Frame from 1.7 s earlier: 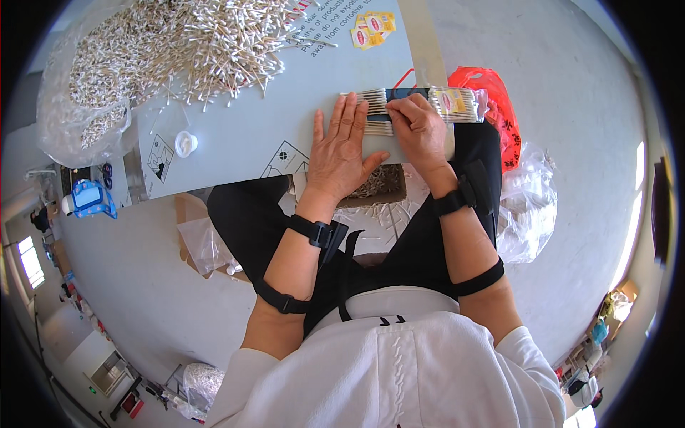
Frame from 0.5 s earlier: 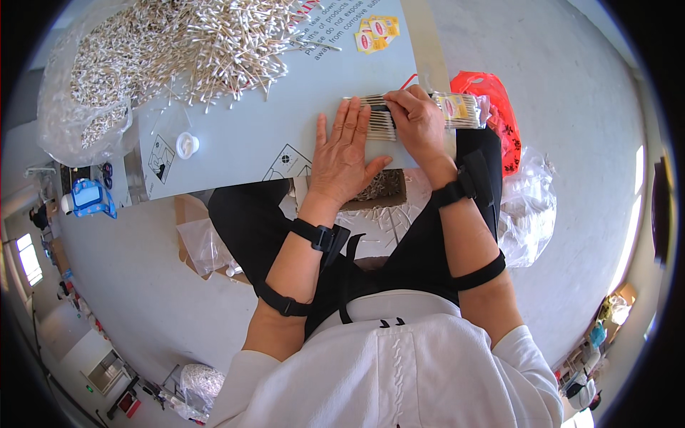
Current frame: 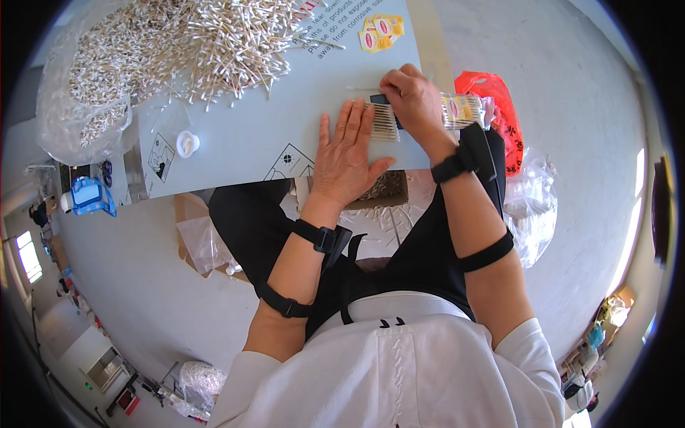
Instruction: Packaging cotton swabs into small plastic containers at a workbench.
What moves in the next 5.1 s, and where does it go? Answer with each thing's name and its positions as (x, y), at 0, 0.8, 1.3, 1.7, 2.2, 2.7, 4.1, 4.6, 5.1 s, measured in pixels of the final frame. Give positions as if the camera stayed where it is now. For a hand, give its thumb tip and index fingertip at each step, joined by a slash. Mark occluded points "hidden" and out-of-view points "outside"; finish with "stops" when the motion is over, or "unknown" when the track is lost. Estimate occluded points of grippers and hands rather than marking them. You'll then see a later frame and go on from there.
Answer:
clear plastic swab bag with yellow label: (462, 111) (462, 111) (462, 111) (462, 111) (464, 109) (468, 108) (446, 109) (446, 109) (452, 111)
bunch of aligned cotton swabs: (382, 122) (378, 120) (408, 110) (411, 110) (405, 112) (404, 111) hidden hidden (421, 110)
left hand: (390, 159)/(368, 107) (359, 100)/(357, 80) (393, 94)/(389, 76) (406, 135)/(394, 95) unknown
right hand: (385, 87)/(385, 86) (398, 104)/(395, 87) (422, 90)/(419, 77) (436, 109)/(434, 89) (416, 134)/(411, 106) (413, 130)/(412, 104) (440, 121)/(446, 89) (438, 129)/(446, 91) (487, 100)/(484, 83)

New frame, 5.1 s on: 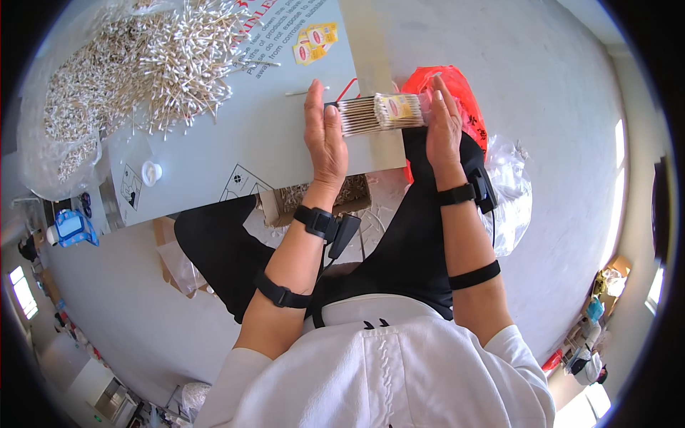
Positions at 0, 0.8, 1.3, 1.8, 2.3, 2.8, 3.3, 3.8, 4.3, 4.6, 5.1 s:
bunch of aligned cotton swabs: (359, 114) (359, 115) (354, 115) (363, 113) (359, 115) (369, 114) (390, 114) (396, 113) (396, 113) (394, 113) (400, 112)
left hand: (336, 107)/(319, 83) (342, 104)/(332, 84) (359, 145)/(359, 141) (366, 133)/(363, 122) (334, 104)/(323, 82) (347, 100)/(339, 80) (356, 109)/(345, 86) (377, 116)/(358, 90) (374, 116)/(356, 89) (360, 107)/(345, 85) (372, 108)/(361, 88)
right hand: (432, 93)/(430, 77) (399, 104)/(395, 89) (399, 103)/(395, 91) (404, 102)/(404, 86) (412, 95)/(407, 86) (409, 96)/(401, 88) (429, 107)/(418, 93) (422, 101)/(428, 87) (426, 93)/(422, 87) (417, 95)/(414, 87) (407, 101)/(410, 89)

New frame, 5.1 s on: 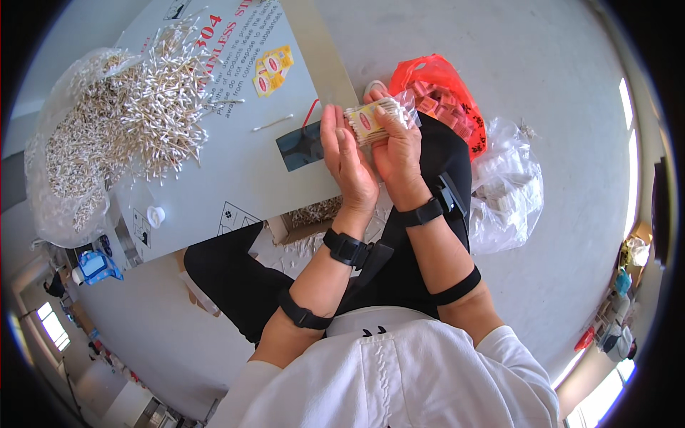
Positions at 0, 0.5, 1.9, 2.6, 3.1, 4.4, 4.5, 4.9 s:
clear plastic swab bag with yellow label: (377, 119) (381, 117) (389, 111) (391, 113) (390, 112) (327, 194) (329, 191) (333, 182)
bunch of aligned cotton swabs: (371, 123) (377, 120) (393, 110) (395, 112) (394, 110) hidden hidden hidden
left hand: (332, 130)/(327, 106) (329, 129)/(335, 116) (317, 119)/(339, 120) (313, 108)/(339, 108) (317, 110)/(337, 106) (326, 200)/(319, 191) (330, 200)/(321, 189) (340, 197)/(331, 177)
right hand: (377, 109)/(382, 93) (384, 104)/(385, 89) (372, 107)/(380, 89) (371, 109)/(377, 94) (375, 104)/(380, 92) (334, 162)/(311, 168) (336, 161)/(314, 167) (337, 155)/(314, 159)

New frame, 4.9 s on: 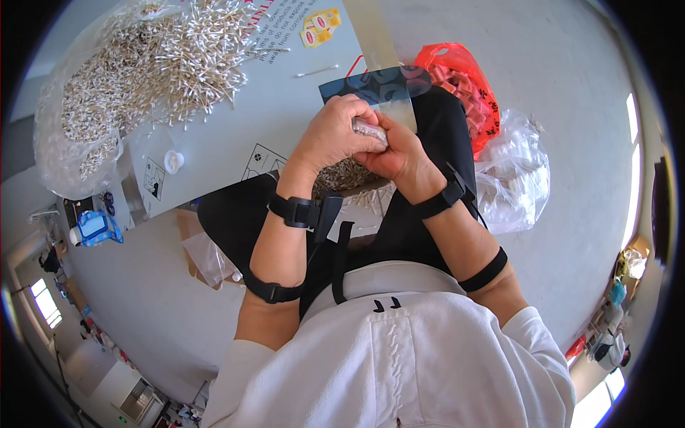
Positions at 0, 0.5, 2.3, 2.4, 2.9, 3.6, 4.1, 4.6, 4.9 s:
clear plastic swab bag with yellow label: (369, 133) (370, 129) (365, 116) (364, 113) (359, 115) (357, 119) (358, 122) (356, 122) (348, 123)
left hand: (378, 144)/(370, 125) (382, 140)/(377, 126) (350, 108)/(343, 106) (348, 112)/(341, 108) (362, 126)/(362, 109) (357, 113)/(355, 112) (363, 117)/(355, 116) (358, 113)/(351, 112) (340, 128)/(343, 113)
right hand: (372, 112)/(352, 111) (374, 110)/(356, 109) (380, 117)/(385, 113) (377, 112)/(382, 108) (372, 119)/(372, 109) (365, 126)/(363, 111) (363, 127)/(362, 114) (364, 124)/(360, 110) (367, 125)/(363, 116)

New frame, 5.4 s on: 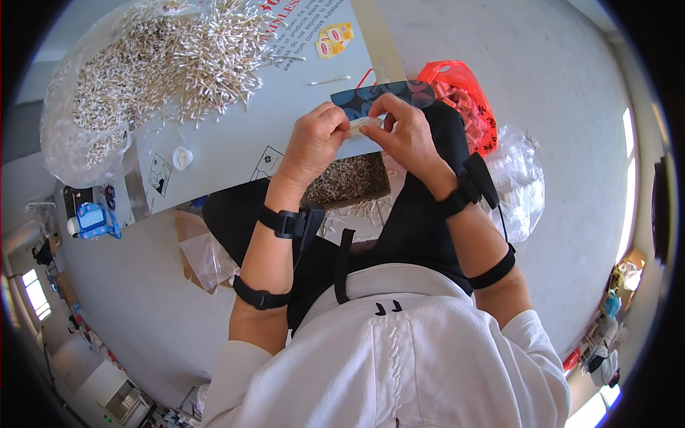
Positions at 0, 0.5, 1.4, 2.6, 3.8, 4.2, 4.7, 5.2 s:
clear plastic swab bag with yellow label: (363, 126) (356, 129) (361, 129) (355, 124) (346, 124) (352, 125) hidden hidden
left hand: (344, 132)/(342, 126) (355, 137)/(354, 120) (353, 133)/(356, 124) (341, 121)/(340, 117) (344, 152)/(348, 135) (347, 142)/(343, 105) (385, 97)/(365, 63) (381, 97)/(357, 64)
right hand: (366, 130)/(376, 119) (352, 129)/(365, 125) (375, 130)/(373, 124) (367, 122)/(371, 118) (360, 162)/(361, 157) (362, 162)/(363, 159) (364, 165)/(366, 162) (363, 168)/(364, 163)

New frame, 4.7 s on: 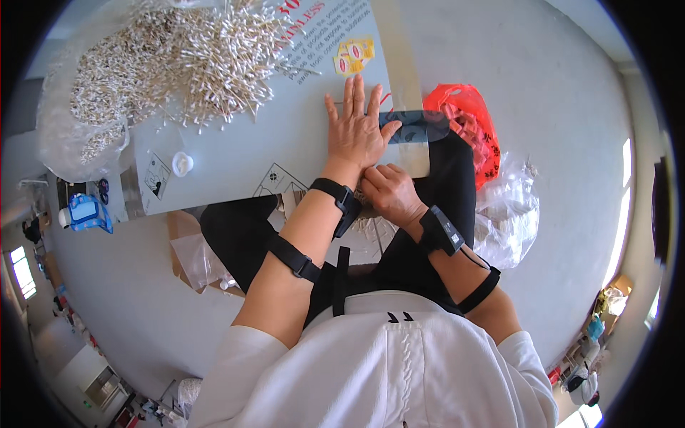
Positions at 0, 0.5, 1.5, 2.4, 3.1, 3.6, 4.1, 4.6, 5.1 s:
left hand: (397, 123)/(380, 86) (392, 123)/(372, 86) (344, 167)/(349, 152) (340, 156)/(342, 148) (346, 151)/(347, 148) (354, 154)/(351, 149) (358, 155)/(354, 154) (346, 158)/(346, 154) (344, 160)/(343, 155)
right hand: (368, 192)/(371, 189) (367, 194)/(369, 189) (374, 163)/(379, 159) (371, 150)/(373, 149) (367, 156)/(366, 148) (365, 158)/(367, 150) (364, 162)/(366, 156) (368, 158)/(371, 154) (361, 155)/(367, 152)

